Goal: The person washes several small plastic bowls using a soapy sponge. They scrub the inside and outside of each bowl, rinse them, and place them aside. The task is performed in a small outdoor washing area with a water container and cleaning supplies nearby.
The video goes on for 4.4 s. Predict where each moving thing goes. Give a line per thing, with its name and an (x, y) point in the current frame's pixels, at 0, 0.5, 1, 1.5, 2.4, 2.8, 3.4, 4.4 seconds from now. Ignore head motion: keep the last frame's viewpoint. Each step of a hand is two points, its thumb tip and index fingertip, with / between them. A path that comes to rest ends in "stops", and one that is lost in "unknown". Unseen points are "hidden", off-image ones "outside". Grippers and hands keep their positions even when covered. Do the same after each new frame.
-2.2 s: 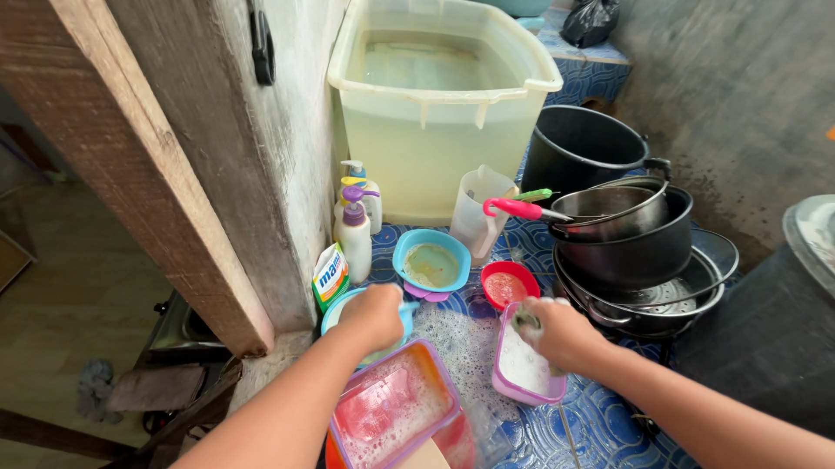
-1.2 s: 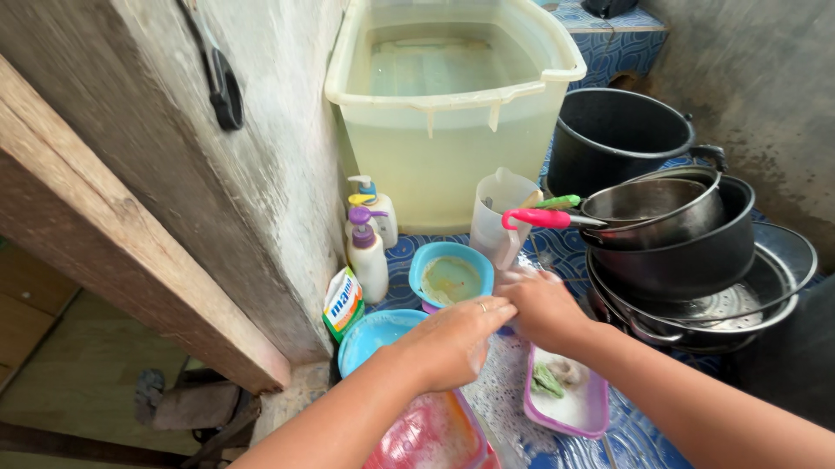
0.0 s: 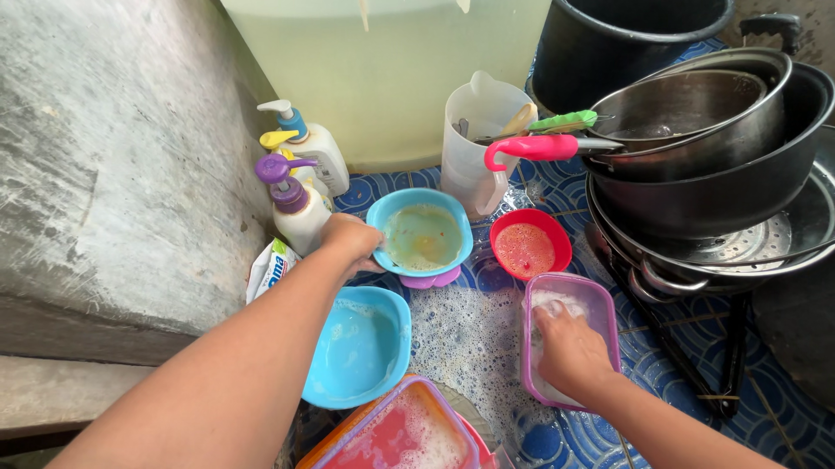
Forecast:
light blue plastic bowl: (420, 233) (401, 208) (407, 181) (415, 170) (396, 172) (397, 197) (367, 189) (353, 211)
soapy green sponge: (545, 326) (548, 340) hidden hidden (548, 363) (548, 363) (548, 363) (547, 350)
left hand: (383, 241)/(379, 236) (381, 242)/(382, 229) (376, 221)/(370, 218) (393, 221)/(385, 217) (376, 217)/(364, 219) (389, 239)/(378, 231) (353, 230)/(342, 242) (350, 239)/(337, 236)
right hand: (553, 352)/(540, 322) (554, 357)/(541, 333) (534, 309)/(533, 295) (458, 275)/(415, 229) (469, 262)/(468, 254) (458, 243)/(449, 243) (450, 296)/(444, 248) (531, 365)/(529, 302)

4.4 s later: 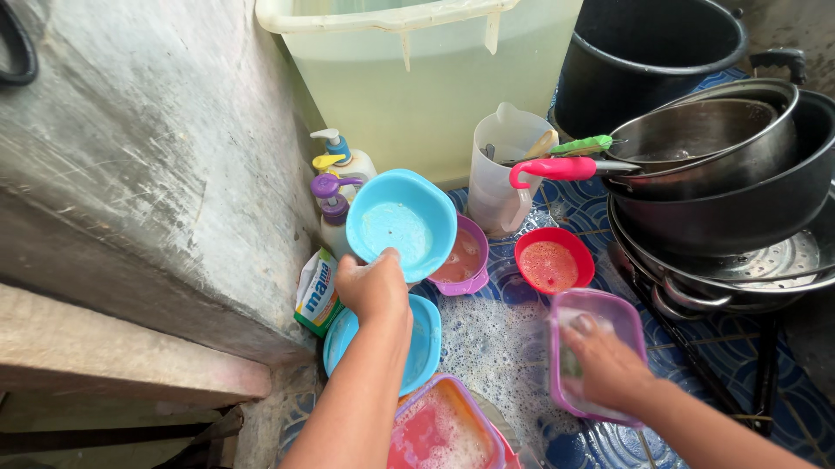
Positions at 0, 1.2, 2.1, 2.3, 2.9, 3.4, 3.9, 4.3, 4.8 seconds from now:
light blue plastic bowl: (402, 224) (476, 208) (475, 234) (493, 242) (475, 245) (532, 294) (532, 305) (513, 314) (529, 324)
soapy green sponge: (573, 357) (580, 363) (490, 303) (503, 255) (493, 441) outside outside outside (591, 440)
purple rectangular soap container: (598, 356) (604, 366) (592, 387) stops
left hand: (393, 251)/(382, 248) (440, 243)/(442, 194) (438, 248)/(441, 193) (455, 264)/(470, 193) (410, 283)/(421, 200) (474, 329)/(524, 251) (473, 340)/(505, 254) (449, 358)/(478, 262) (473, 364)/(504, 252)
right hand: (558, 376)/(555, 315) (581, 388)/(565, 347) (497, 298)/(478, 273) (508, 233)/(482, 195) (535, 334)/(486, 310) (620, 366)/(576, 322) (612, 345)/(566, 276) (558, 375)/(527, 337) (577, 358)/(542, 307)

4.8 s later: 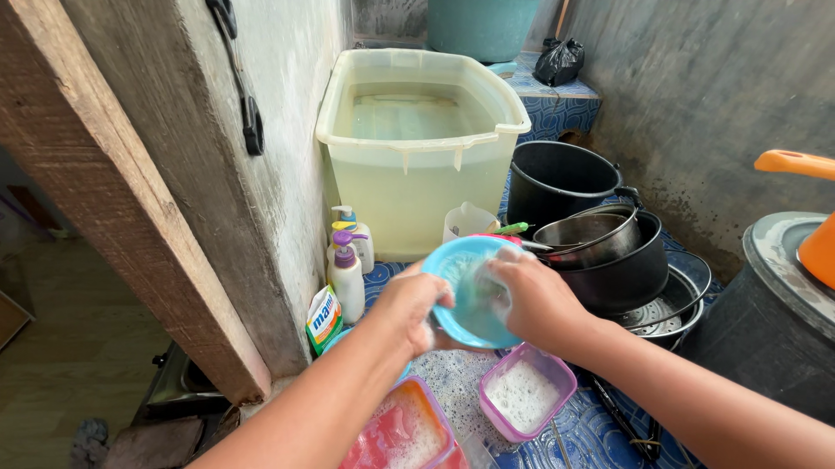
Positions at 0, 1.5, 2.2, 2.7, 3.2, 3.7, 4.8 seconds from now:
light blue plastic bowl: (475, 290) (493, 297) (489, 296) (505, 299) (490, 281) (461, 269) (473, 266)
soapy green sponge: (485, 283) (479, 311) (490, 275) (483, 290) (468, 294) (452, 303) (470, 299)
left hand: (447, 303)/(465, 260) (454, 305)/(472, 264) (459, 306)/(478, 260) (470, 305)/(485, 259) (452, 293)/(466, 246) (427, 288)/(427, 241) (441, 279)/(440, 238)
right hand: (497, 306)/(481, 283) (486, 326)/(470, 309) (503, 296)/(486, 272) (488, 307)/(477, 297) (477, 321)/(455, 274) (480, 344)/(450, 292) (494, 350)/(465, 296)

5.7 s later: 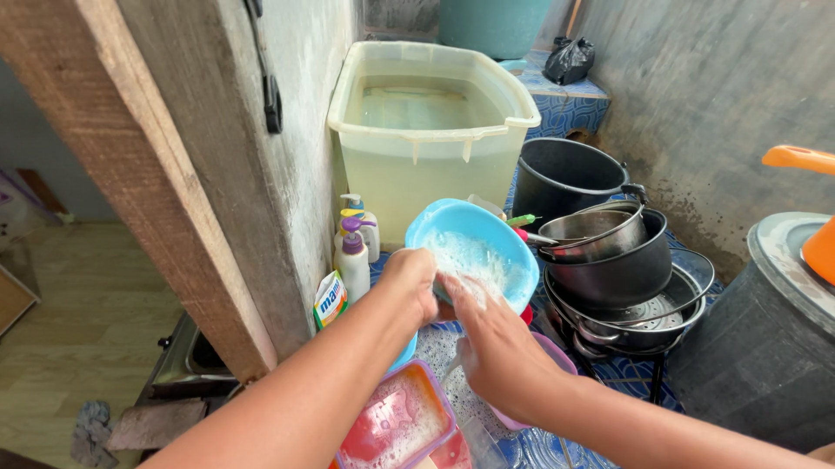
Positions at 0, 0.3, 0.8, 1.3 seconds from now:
left hand: (442, 258)/(460, 252) (437, 255)/(455, 247) (442, 259)/(469, 256) (436, 264)/(439, 239)
right hand: (475, 340)/(450, 278) (503, 336)/(464, 276) (486, 348)/(458, 299) (488, 336)/(454, 292)

